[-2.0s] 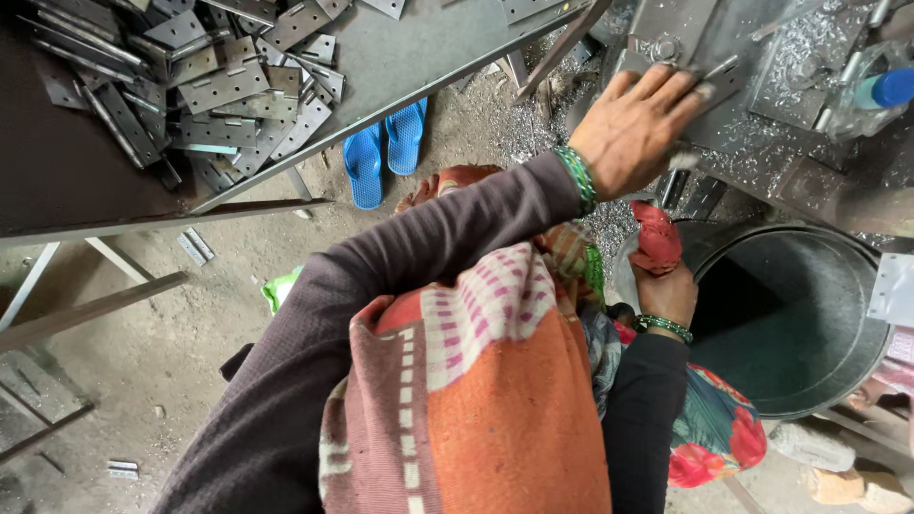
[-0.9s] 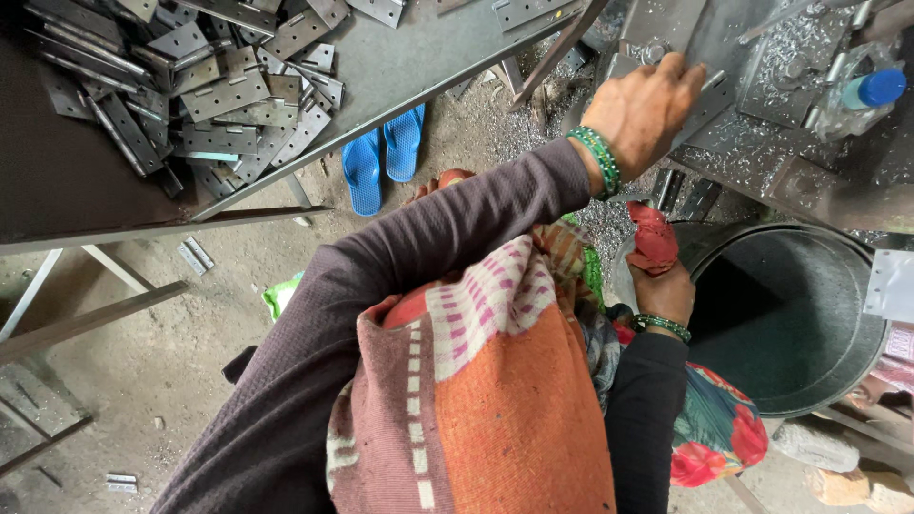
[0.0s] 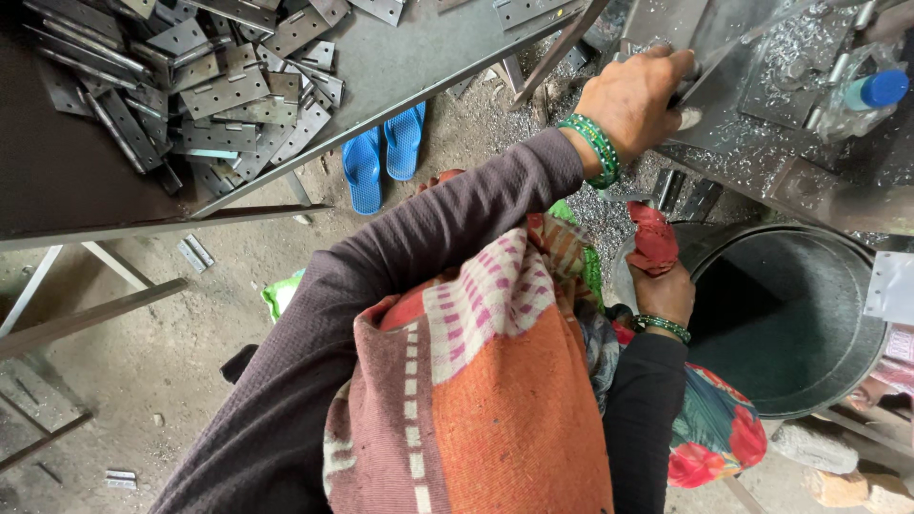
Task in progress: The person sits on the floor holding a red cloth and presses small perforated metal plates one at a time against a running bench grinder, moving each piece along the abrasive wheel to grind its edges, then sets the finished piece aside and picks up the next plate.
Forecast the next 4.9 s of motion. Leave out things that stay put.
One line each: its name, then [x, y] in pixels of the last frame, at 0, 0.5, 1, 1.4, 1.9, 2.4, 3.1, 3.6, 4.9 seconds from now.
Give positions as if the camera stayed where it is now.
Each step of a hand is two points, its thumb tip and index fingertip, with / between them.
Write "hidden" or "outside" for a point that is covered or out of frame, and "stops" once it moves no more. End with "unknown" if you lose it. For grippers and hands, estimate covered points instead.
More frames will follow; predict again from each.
perforated metal hinge plate: [700, 79] [716, 103] [706, 112] [707, 119] [713, 121] [715, 118] [712, 114] [711, 117] [691, 81]
left hand: [680, 117]/[687, 67] [679, 136]/[703, 69] [666, 135]/[688, 98] [662, 142]/[691, 106] [653, 154]/[686, 116] [682, 138]/[683, 107] [684, 118]/[667, 71] [658, 163]/[691, 121] [658, 126]/[667, 89]

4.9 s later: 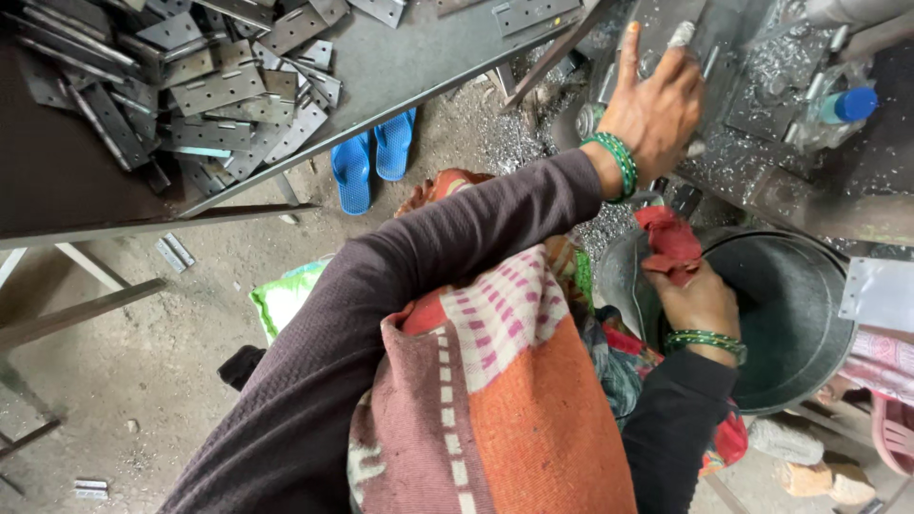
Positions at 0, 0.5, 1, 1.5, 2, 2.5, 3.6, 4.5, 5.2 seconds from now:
red cloth-wrapped lever handle: [670, 243] [657, 241] [662, 241] [654, 242] [649, 243] [646, 246] [653, 251] [640, 251] [665, 249]
perforated metal hinge plate: [710, 86] [730, 80] [749, 65] [743, 63] [747, 37] [741, 43] [709, 116] [725, 142] [702, 109]
left hand: [677, 128]/[686, 92] [694, 123]/[719, 75] [696, 119]/[717, 80] [698, 130]/[731, 83] [702, 94]/[726, 53] [705, 88]/[722, 50] [688, 186]/[704, 112] [667, 185]/[699, 148] [676, 145]/[687, 100]
right hand: [646, 271]/[669, 264] [632, 261]/[648, 265] [652, 265]/[668, 276] [638, 259]/[656, 263] [645, 259]/[663, 269] [638, 267]/[652, 273] [635, 270]/[655, 269] [619, 268]/[643, 276] [639, 277]/[661, 270]

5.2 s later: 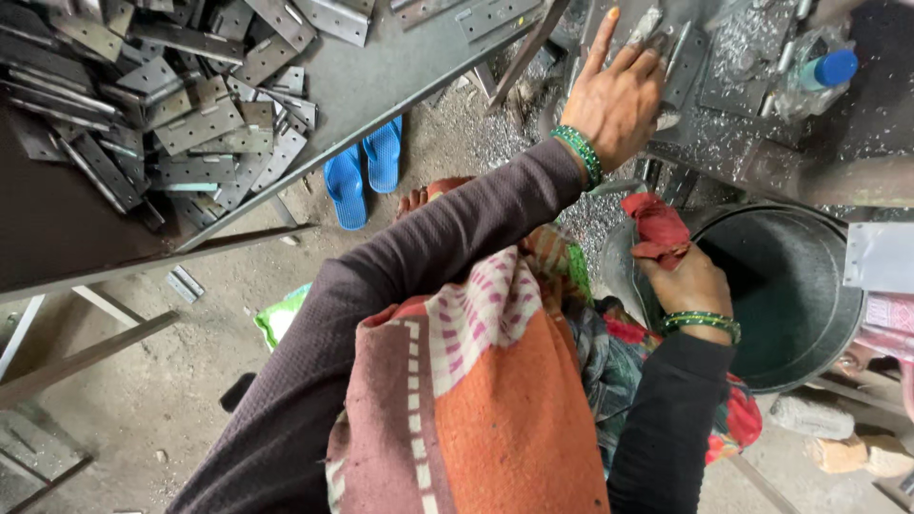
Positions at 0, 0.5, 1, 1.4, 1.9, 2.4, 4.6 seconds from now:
red cloth-wrapped lever handle: [658, 228] [650, 229] [638, 228] [631, 229] [632, 231] [647, 229] [639, 222]
perforated metal hinge plate: [678, 69] [683, 66] [678, 48] [682, 25] [685, 33] [681, 31] hidden
perforated metal hinge plate: [426, 10] [426, 10] [426, 10] [426, 10] [426, 10] [426, 10] outside
left hand: [654, 111]/[662, 60] [651, 93]/[655, 60] [659, 102]/[661, 54] [663, 91]/[666, 36] [641, 66]/[662, 23] [637, 66]/[655, 30] [459, 23]/outside
right hand: [633, 260]/[657, 250] [628, 254]/[643, 254] [624, 244]/[639, 253] [623, 243]/[641, 254] [626, 248]/[643, 258] [624, 255]/[649, 259] [620, 246]/[645, 239]

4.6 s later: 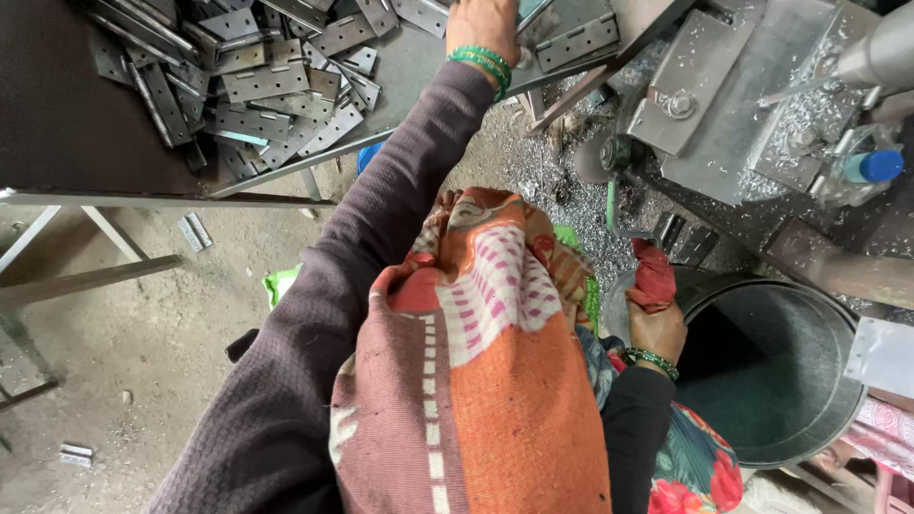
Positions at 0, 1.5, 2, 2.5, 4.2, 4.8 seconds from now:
red cloth-wrapped lever handle: [651, 276] [671, 286] [668, 284] [655, 285] [654, 279] [656, 277]
perforated metal hinge plate: [530, 14] [753, 102] [755, 106] [759, 94] [772, 67] [724, 146]
left hand: [533, 53]/[504, 17] [703, 153]/[724, 120] [714, 158]/[727, 122] [712, 143]/[728, 112] [754, 108]/[762, 55] [695, 176]/[730, 175]
right hand: [629, 294]/[653, 293] [646, 312]/[665, 310] [638, 307]/[656, 310] [641, 304]/[655, 315] [638, 293]/[653, 302] [635, 290]/[655, 300]

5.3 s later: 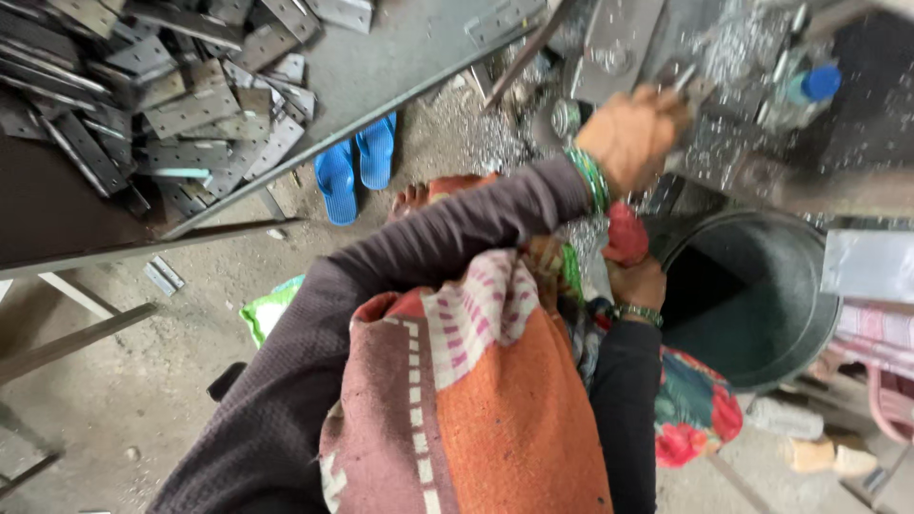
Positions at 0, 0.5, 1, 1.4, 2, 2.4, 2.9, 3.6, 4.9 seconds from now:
red cloth-wrapped lever handle: [626, 236] [632, 235] [644, 240] [635, 237] [634, 237] [624, 236] [622, 237] [627, 238] [637, 223]
perforated metal hinge plate: [685, 89] [672, 70] [681, 64] [684, 62] [692, 46] [692, 40] [691, 26] hidden hidden
left hand: [645, 158]/[678, 118] [649, 106]/[654, 54] [660, 118]/[667, 50] [648, 108]/[663, 72] [653, 95]/[672, 52] [648, 102]/[670, 61] [653, 71]/[675, 31] unknown
right hand: [603, 253]/[630, 255] [618, 257]/[641, 257] [619, 265]/[637, 268] [613, 257]/[629, 262] [622, 260]/[640, 269] [615, 254]/[630, 261] [617, 257]/[634, 266] [620, 254]/[636, 267] [614, 247]/[632, 245]

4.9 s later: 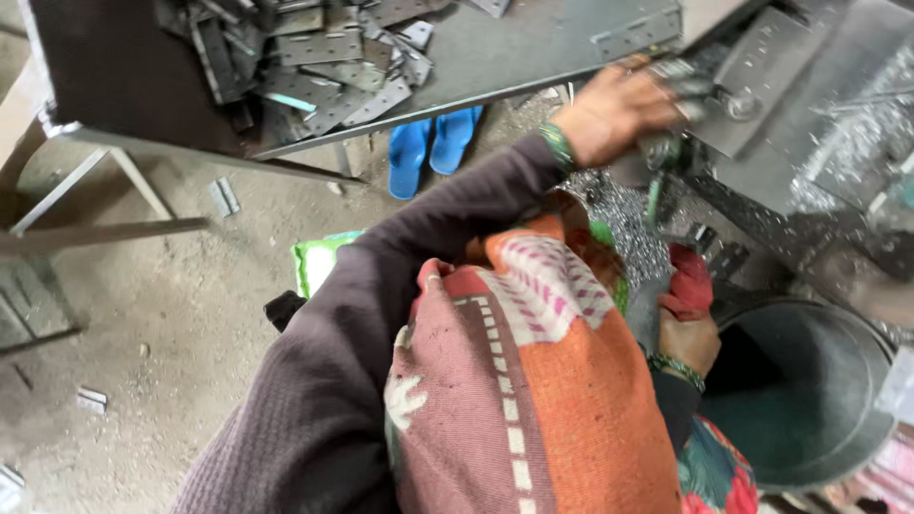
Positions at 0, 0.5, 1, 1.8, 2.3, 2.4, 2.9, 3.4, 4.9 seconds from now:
perforated metal hinge plate: [490, 6] hidden hidden [794, 130] [811, 94] [815, 100] [819, 101] [829, 80] [821, 96]

